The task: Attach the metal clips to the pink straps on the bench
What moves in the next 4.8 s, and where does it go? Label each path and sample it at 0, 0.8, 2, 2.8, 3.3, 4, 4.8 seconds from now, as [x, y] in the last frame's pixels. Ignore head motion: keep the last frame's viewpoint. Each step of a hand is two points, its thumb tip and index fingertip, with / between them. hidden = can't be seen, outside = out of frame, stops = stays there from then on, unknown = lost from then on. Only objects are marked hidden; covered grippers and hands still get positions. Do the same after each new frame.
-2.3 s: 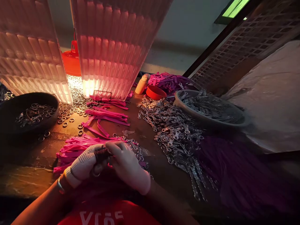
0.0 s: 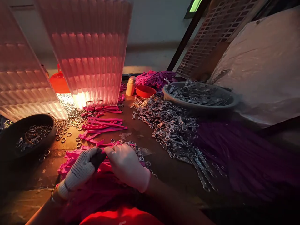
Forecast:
metal clip with ring: [104, 152] [106, 153] [124, 161] hidden hidden hidden hidden
silver metal clip: hidden hidden hidden [134, 131] [102, 162] [106, 171] [107, 147]
bunch of metal rings: hidden hidden hidden [92, 171] [92, 179] [98, 189] hidden
left hand: [105, 155]/[102, 161] [105, 161]/[110, 161] [78, 160]/[84, 152] [96, 157]/[102, 152] [96, 165]/[98, 153] [110, 175]/[109, 180] [105, 154]/[103, 154]
right hand: [111, 154]/[107, 153] [111, 152]/[108, 151] [121, 166]/[126, 161] [135, 132]/[132, 130] [104, 165]/[100, 157] [115, 171]/[107, 168] [112, 149]/[104, 148]

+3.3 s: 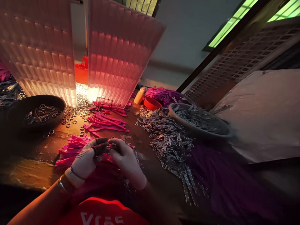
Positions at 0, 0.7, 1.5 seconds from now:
silver metal clip: [108, 147] [110, 156] [114, 137]
bunch of metal rings: [97, 158] [102, 167] hidden
left hand: [104, 148]/[106, 140] [115, 158]/[113, 162] [111, 142]/[109, 142]
right hand: [110, 149]/[108, 143] [116, 159]/[109, 155] [118, 140]/[111, 137]

